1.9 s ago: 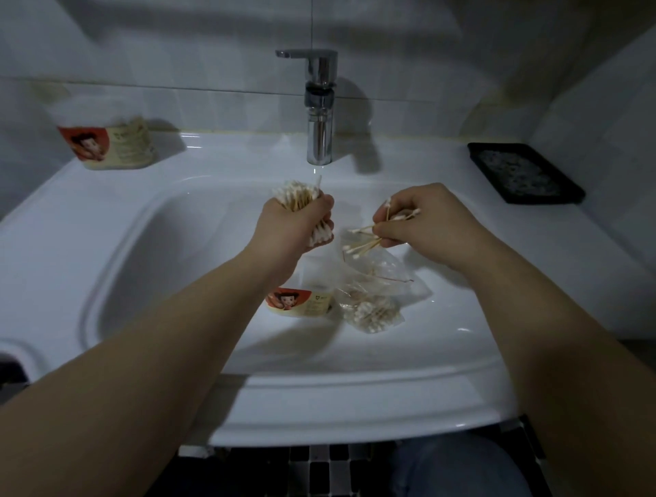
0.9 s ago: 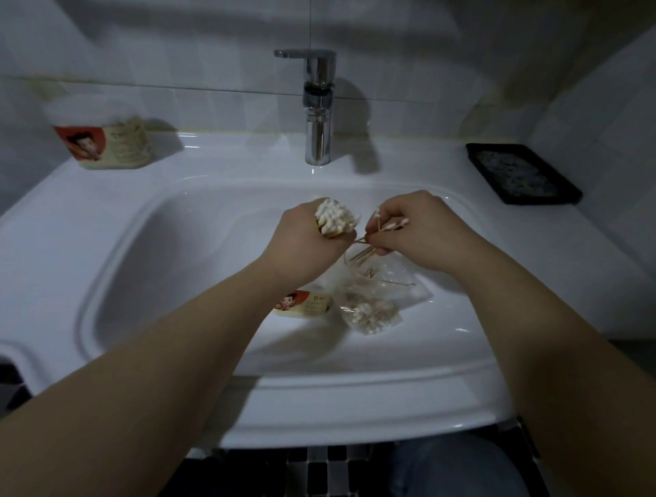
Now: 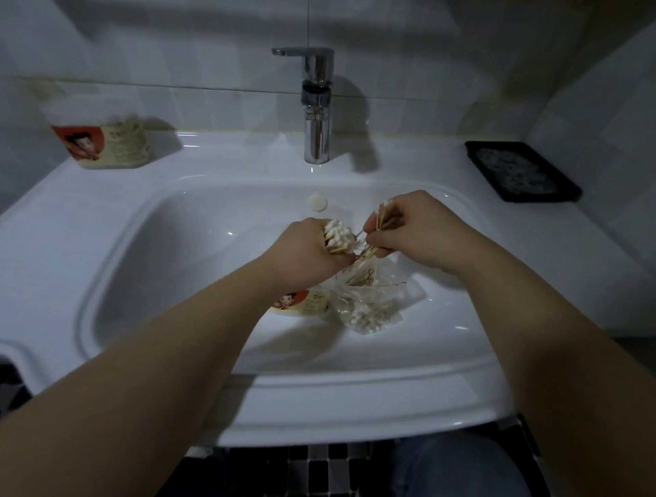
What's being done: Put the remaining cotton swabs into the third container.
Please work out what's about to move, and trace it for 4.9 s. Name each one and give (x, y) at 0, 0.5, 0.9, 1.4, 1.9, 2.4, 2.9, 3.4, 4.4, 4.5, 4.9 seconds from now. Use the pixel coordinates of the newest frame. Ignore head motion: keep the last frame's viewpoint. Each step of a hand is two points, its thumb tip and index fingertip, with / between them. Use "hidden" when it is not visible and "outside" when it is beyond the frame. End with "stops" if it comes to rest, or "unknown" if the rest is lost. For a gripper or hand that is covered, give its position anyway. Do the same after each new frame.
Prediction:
large bundle of cotton swabs: (338, 239) (331, 220) (322, 225) (322, 228) (323, 235) (327, 240) (311, 232) (327, 238) (316, 224) (309, 220) (329, 235)
left hand: (350, 253)/(339, 251) (366, 231)/(348, 237) (355, 230)/(346, 225) (350, 232)/(345, 228) (352, 239)/(350, 233) (359, 239)/(361, 240) (336, 219)/(340, 226) (355, 247)/(354, 241) (342, 212)/(343, 218) (332, 208)/(335, 211) (361, 229)/(361, 228)
right hand: (374, 241)/(370, 235) (377, 222)/(374, 218) (391, 196)/(394, 189) (383, 198)/(387, 192) (382, 196)/(386, 190) (373, 197)/(377, 189) (376, 205)/(378, 197) (366, 203)/(362, 205) (346, 257)/(343, 193) (352, 247)/(347, 208) (356, 205)/(347, 196)

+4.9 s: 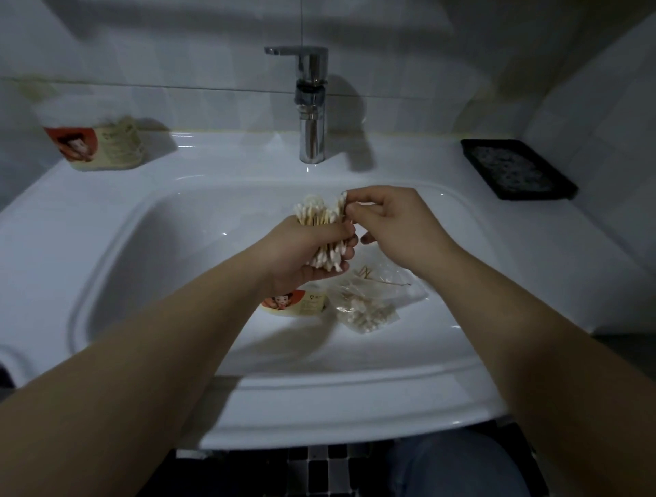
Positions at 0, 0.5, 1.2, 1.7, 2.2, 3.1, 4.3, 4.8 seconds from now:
large bundle of cotton swabs: (324, 235) (319, 238) (318, 230) (318, 233) (317, 234) (308, 232) (321, 230) (315, 221)
left hand: (357, 229)/(356, 228) (348, 230)/(358, 228) (345, 230)/(354, 225) (343, 231)/(356, 233) (348, 230)/(349, 231) (337, 226)/(333, 228) (344, 245)/(341, 251) (340, 225)/(337, 226)
right hand: (351, 205)/(342, 196) (344, 237)/(316, 206) (317, 268)/(314, 199) (314, 279)/(314, 201) (315, 266)/(315, 202) (382, 312)/(369, 313) (371, 236)/(352, 236) (366, 216)/(362, 212)

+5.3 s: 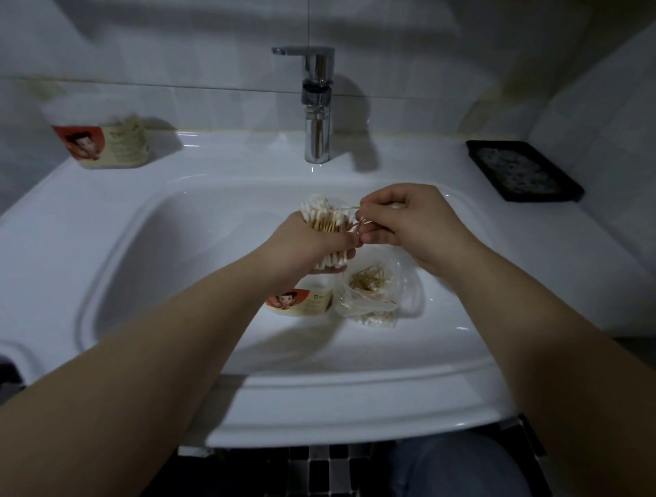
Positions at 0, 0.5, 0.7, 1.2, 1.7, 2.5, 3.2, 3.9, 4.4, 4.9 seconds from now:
large bundle of cotton swabs: (327, 231) (314, 224) (326, 237) (323, 239) (321, 229) (330, 234) (336, 260) (327, 225) (306, 231) (316, 269)
left hand: (357, 242)/(357, 230) (336, 226)/(334, 225) (351, 235)/(356, 233) (350, 236)/(356, 231) (347, 224)/(354, 227) (356, 244)/(358, 237) (360, 290)/(343, 235) (290, 167)/(339, 184) (261, 183)/(280, 196) (275, 266)/(270, 233)
right hand: (364, 210)/(363, 209) (385, 226)/(359, 225) (371, 228)/(360, 216) (355, 239)/(339, 195) (324, 265)/(327, 193) (320, 233)/(330, 205) (315, 219)/(332, 253) (339, 172)/(327, 202) (301, 192)/(315, 215) (306, 241)/(323, 254)

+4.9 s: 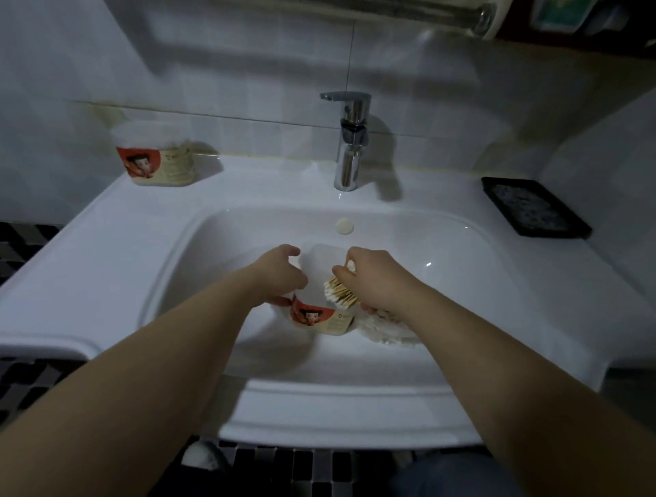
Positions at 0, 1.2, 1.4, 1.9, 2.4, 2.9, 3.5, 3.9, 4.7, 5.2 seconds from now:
clear plastic bag of cotton swabs: (387, 326) (387, 326) (387, 326) (387, 326) (404, 324) (396, 325) (400, 308) (397, 312) (394, 309) (401, 309)
small bunch of cotton swabs: hidden hidden hidden hidden hidden hidden (397, 277) (393, 271) (402, 263) (409, 251)
left hand: (304, 284)/(299, 252) (309, 287)/(302, 250) (309, 285)/(301, 250) (313, 247)/(304, 231) (373, 257)/(382, 252) (363, 276)/(374, 272) (356, 283)/(369, 282) (370, 281)/(377, 278) (365, 284)/(367, 285) (394, 272)/(400, 248)
right hand: (337, 263)/(352, 275) (345, 299)/(329, 301) (347, 293)/(341, 294) (403, 280)/(395, 290) (395, 312)/(409, 311) (390, 304)/(387, 308) (402, 281)/(387, 282) (393, 273)/(377, 271) (405, 256)/(405, 249) (406, 249)/(407, 239)

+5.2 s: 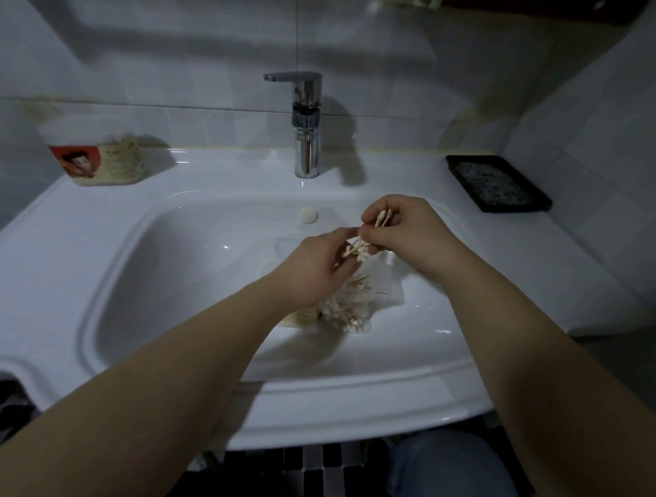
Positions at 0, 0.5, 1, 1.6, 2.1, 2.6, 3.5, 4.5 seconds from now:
small bunch of cotton swabs: (369, 236) (359, 241) (362, 240) (364, 239) (343, 257) (344, 246) (330, 251) (302, 247)
left hand: (356, 259)/(362, 233) (343, 252)/(343, 262) (317, 224)/(333, 229) (338, 240)/(344, 263) (334, 238)/(353, 255) (337, 241)/(346, 261) (337, 246)/(344, 257) (313, 235)/(312, 244)
right hand: (366, 234)/(366, 224) (351, 250)/(351, 235) (365, 240)/(366, 232) (367, 234)/(367, 229) (345, 251)/(342, 245) (360, 225)/(359, 224) (342, 242)/(330, 206) (354, 268)/(341, 275)

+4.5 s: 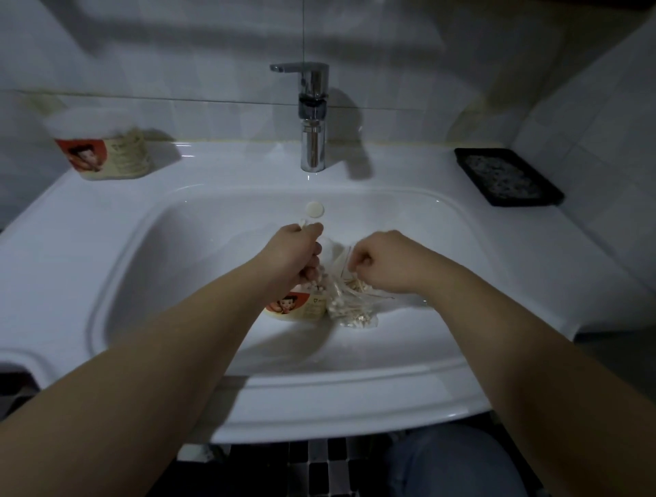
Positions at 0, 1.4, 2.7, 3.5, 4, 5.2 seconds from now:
clear plastic bag of cotton swabs: (360, 299) (373, 293) stops
small bunch of cotton swabs: (309, 241) (323, 234) (326, 229) (334, 237) (332, 248) (339, 238)
left hand: (320, 229)/(318, 238) (339, 234)/(329, 248) (339, 221)/(337, 236) (352, 250)/(346, 248) (334, 259)/(338, 257) (354, 242)/(355, 242)
right hand: (361, 262)/(348, 269) (373, 281)/(364, 292) (376, 240)/(369, 243) (370, 233)/(365, 235) (393, 240)/(385, 244) (358, 233)/(349, 224)

